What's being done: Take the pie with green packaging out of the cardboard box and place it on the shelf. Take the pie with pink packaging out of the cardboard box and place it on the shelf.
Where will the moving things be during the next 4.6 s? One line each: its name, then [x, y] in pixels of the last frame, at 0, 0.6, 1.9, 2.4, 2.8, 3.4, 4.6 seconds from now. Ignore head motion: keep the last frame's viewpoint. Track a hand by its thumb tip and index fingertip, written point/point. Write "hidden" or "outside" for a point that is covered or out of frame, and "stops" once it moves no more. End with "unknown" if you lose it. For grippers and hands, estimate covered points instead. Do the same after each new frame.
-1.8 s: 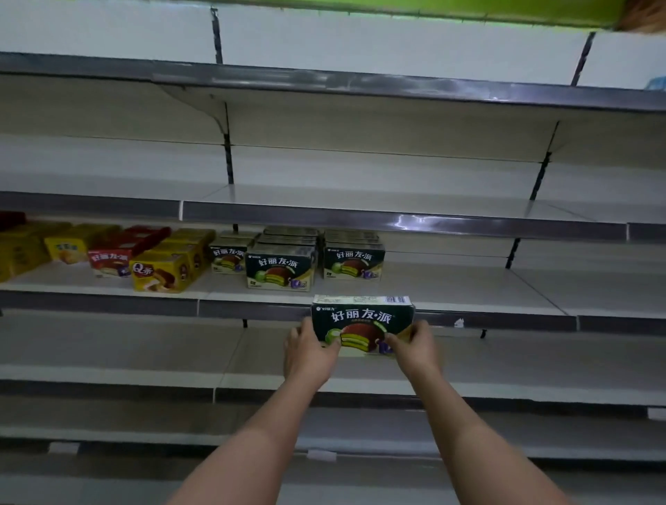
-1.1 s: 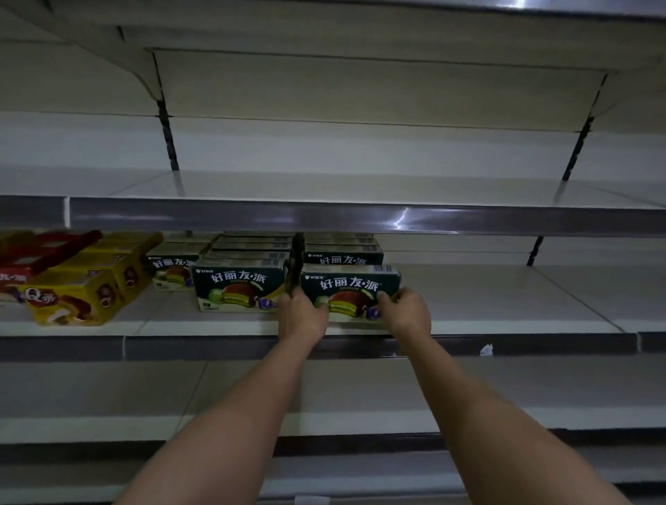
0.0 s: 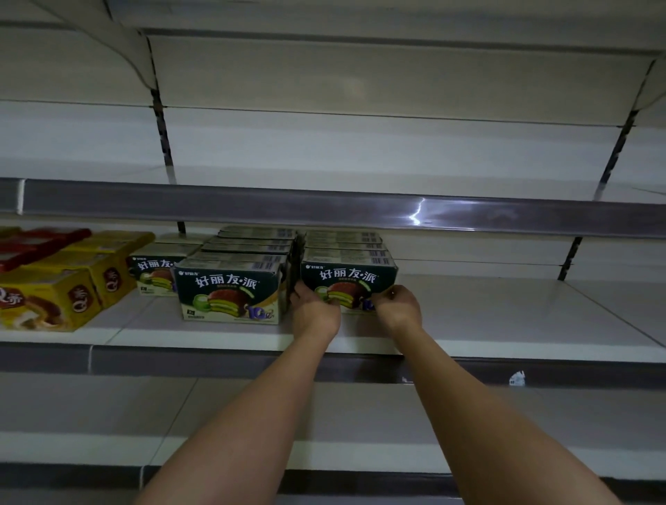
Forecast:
left hand: [330, 299]/[299, 280] [278, 336]/[263, 315] unknown
right hand: [375, 294]/[379, 295] [369, 324]/[379, 319] unknown

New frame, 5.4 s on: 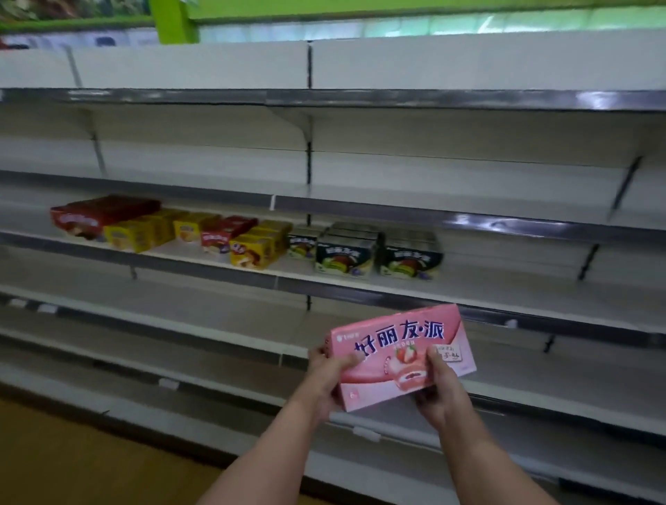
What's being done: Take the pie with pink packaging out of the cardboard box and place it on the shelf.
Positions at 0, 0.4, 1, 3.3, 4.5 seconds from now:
pink strawberry pie box: [401, 356] [475, 346] [550, 297] [490, 254] [522, 256]
left hand: [366, 363]/[344, 351] [429, 332]/[420, 324] [499, 301]/[481, 292] [465, 269]/[452, 254] [402, 368]/[389, 361]
right hand: [424, 345]/[419, 352] [509, 368]/[534, 365] [587, 314]/[600, 314] [506, 273]/[512, 270] [452, 346]/[442, 331]

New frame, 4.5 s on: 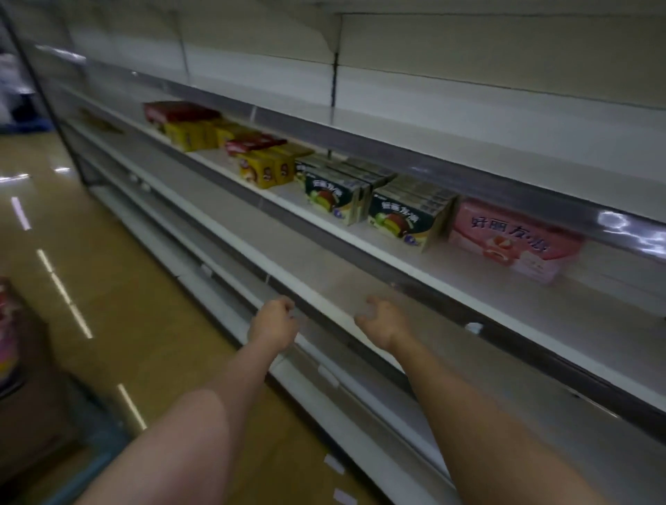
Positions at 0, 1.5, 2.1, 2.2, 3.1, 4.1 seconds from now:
left hand: [292, 314]/[291, 303] outside outside outside outside outside
right hand: [354, 314]/[367, 298] outside outside outside outside outside/[23, 247]

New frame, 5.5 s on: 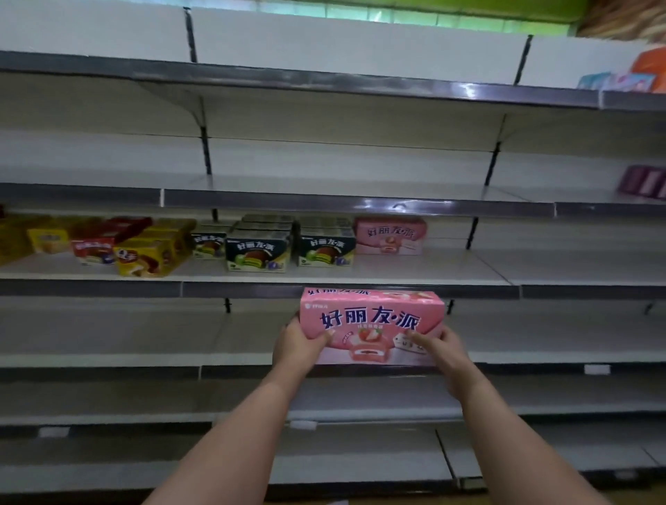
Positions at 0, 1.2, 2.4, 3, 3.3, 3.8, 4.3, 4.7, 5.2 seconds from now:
pink strawberry pie box: [370, 327] [391, 266] [380, 256] [363, 252] stops
left hand: [333, 330]/[317, 322] [381, 265]/[372, 259] [375, 251]/[364, 248] [366, 270]/[353, 268] [321, 331]/[310, 330] outside outside unknown
right hand: [404, 336]/[410, 330] [438, 269]/[441, 262] [416, 248]/[419, 247] [413, 267]/[413, 259] [380, 295]/[376, 285] [251, 451]/[245, 422] outside outside outside

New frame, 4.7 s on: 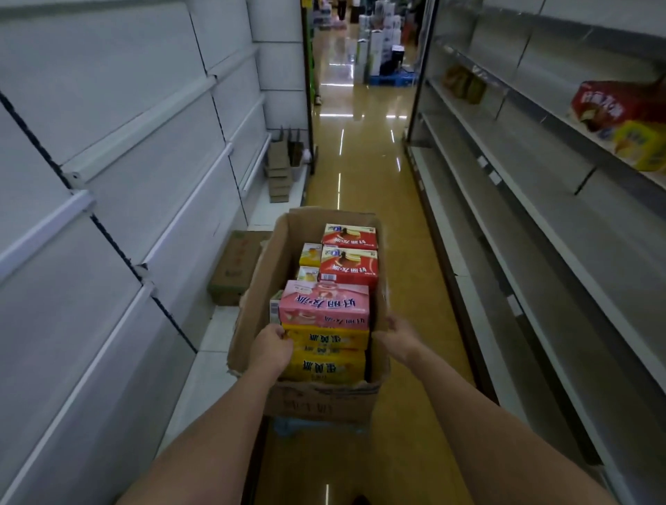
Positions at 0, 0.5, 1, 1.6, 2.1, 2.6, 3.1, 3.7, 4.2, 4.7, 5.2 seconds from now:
pink strawberry pie box: [325, 303] [325, 299] [326, 310] [324, 309] [338, 293] [378, 274] [497, 359] outside outside hidden hidden
left hand: [285, 334]/[290, 335] [295, 305]/[291, 307] [293, 293]/[279, 301] [295, 288]/[282, 289] [311, 236]/[302, 239] [387, 224]/[383, 214] [519, 319]/[503, 278] outside outside unknown
right hand: [368, 329]/[376, 317] [351, 301]/[352, 294] [340, 303]/[362, 294] [346, 302]/[366, 301] [333, 253]/[332, 269] [405, 225]/[428, 245] [583, 341]/[579, 351] outside unknown

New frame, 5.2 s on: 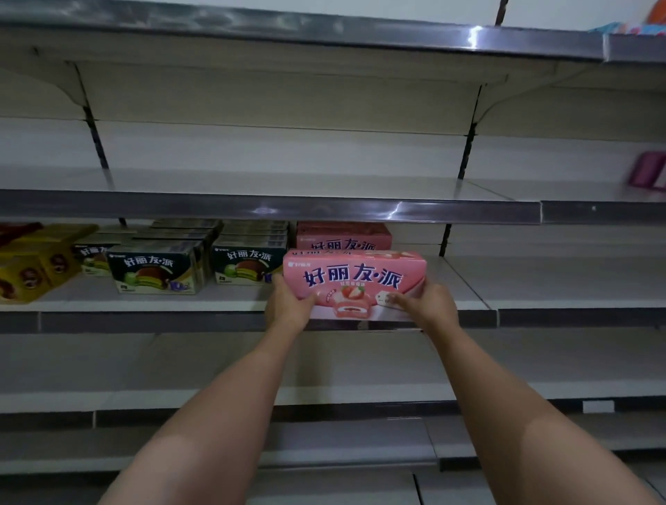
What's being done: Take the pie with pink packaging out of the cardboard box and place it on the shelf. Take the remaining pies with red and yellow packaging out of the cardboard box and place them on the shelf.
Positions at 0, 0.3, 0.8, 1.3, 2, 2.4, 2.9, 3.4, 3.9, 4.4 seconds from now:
pink strawberry pie box: [354, 285] [352, 279] [347, 268] [345, 265] [328, 269] [328, 269] [328, 269] hidden hidden hidden
left hand: [317, 294]/[289, 283] [313, 281]/[292, 276] [312, 267]/[291, 266] [310, 270]/[289, 262] [285, 294]/[273, 295] [177, 445]/[166, 452] outside unknown
right hand: [384, 294]/[405, 290] [382, 284]/[398, 283] [381, 267]/[388, 268] [368, 271]/[381, 266] [367, 284]/[374, 279] [299, 361]/[303, 345] outside outside unknown

